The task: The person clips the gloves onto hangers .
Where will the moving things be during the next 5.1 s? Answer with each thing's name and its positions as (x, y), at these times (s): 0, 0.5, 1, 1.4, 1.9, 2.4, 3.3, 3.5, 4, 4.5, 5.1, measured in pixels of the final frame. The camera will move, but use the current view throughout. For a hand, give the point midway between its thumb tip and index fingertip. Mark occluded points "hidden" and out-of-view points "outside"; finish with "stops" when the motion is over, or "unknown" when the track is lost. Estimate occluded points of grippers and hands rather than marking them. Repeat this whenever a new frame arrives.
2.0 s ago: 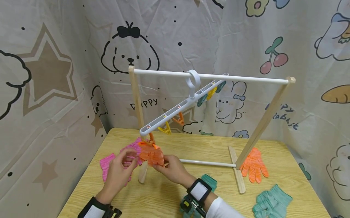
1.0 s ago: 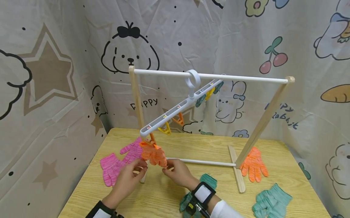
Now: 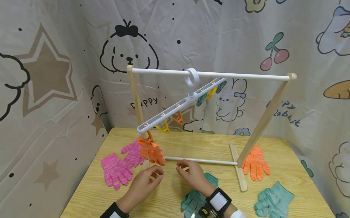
green knit glove: (197, 197) (197, 197) (197, 197) (197, 197) (199, 197) (200, 198) (201, 198) (201, 197) (200, 197) (199, 193) (200, 188)
left hand: (161, 172) (168, 177) (172, 180) (175, 184) (177, 187) (179, 188) (178, 188) (178, 188) (178, 189) (178, 187) (178, 185)
right hand: (172, 163) (182, 163) (193, 167) (197, 168) (204, 172) (207, 177) (208, 184) (208, 185) (207, 185) (206, 180) (206, 171)

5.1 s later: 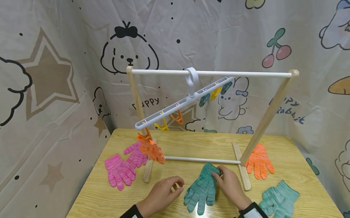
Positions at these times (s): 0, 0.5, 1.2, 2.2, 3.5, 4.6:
green knit glove: (203, 188) (206, 176) (205, 166) (197, 159) (187, 155) (181, 153)
left hand: (181, 184) (181, 181) (178, 170) (171, 158) (162, 137) (157, 121)
right hand: (208, 170) (210, 161) (204, 155) (196, 149) (185, 145) (179, 143)

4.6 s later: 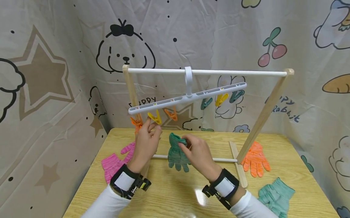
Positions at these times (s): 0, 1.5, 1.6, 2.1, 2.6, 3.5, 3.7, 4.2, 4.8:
white hanger with colored clips: (188, 99) (188, 97) (188, 97) (192, 99) (195, 99) stops
left hand: (154, 120) (159, 111) (159, 112) (162, 117) (164, 119) (162, 121) stops
right hand: (176, 142) (174, 140) (173, 140) (172, 139) (173, 138) (173, 135) (172, 134) (170, 133) (169, 133)

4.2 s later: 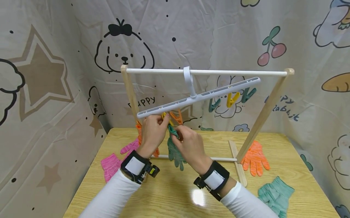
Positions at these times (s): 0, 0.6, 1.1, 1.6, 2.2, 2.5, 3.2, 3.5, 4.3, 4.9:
left hand: (162, 122) (162, 123) (162, 123) (163, 122) (167, 120) (168, 123) (169, 124) (169, 124) (171, 126) (169, 133)
right hand: (170, 133) (169, 133) (168, 133) (169, 133) (169, 135) (170, 135) (171, 137) (172, 138) (173, 144) (174, 146)

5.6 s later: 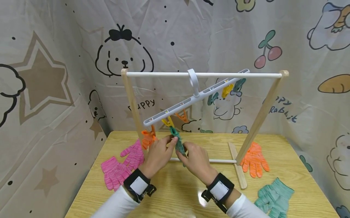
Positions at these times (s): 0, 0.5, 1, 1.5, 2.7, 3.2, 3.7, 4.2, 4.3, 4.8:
green knit glove: (179, 142) (178, 144) (178, 146) (175, 147) (175, 152) stops
left hand: (173, 136) (172, 140) (171, 144) (171, 149) (169, 162) (168, 166) (164, 167) (153, 166) (151, 166) (138, 165)
right hand: (175, 150) (176, 154) (177, 156) (178, 160) (184, 172) (186, 176) (185, 178) (179, 180) (178, 180) (172, 181)

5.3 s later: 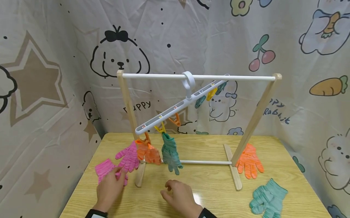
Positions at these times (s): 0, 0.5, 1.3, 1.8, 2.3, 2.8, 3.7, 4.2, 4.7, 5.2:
pink knit glove: (108, 171) (108, 171) (112, 172) (113, 173) (112, 174) (112, 176) (112, 175) (114, 169) (117, 163) (116, 158)
left hand: (122, 167) (116, 168) (111, 169) (112, 174) (110, 176) (108, 177) (105, 175) (109, 170) (111, 165) (110, 161)
right hand: (160, 187) (156, 190) (155, 192) (154, 193) (155, 190) (152, 186) (152, 184) (153, 183) (153, 181) (154, 178)

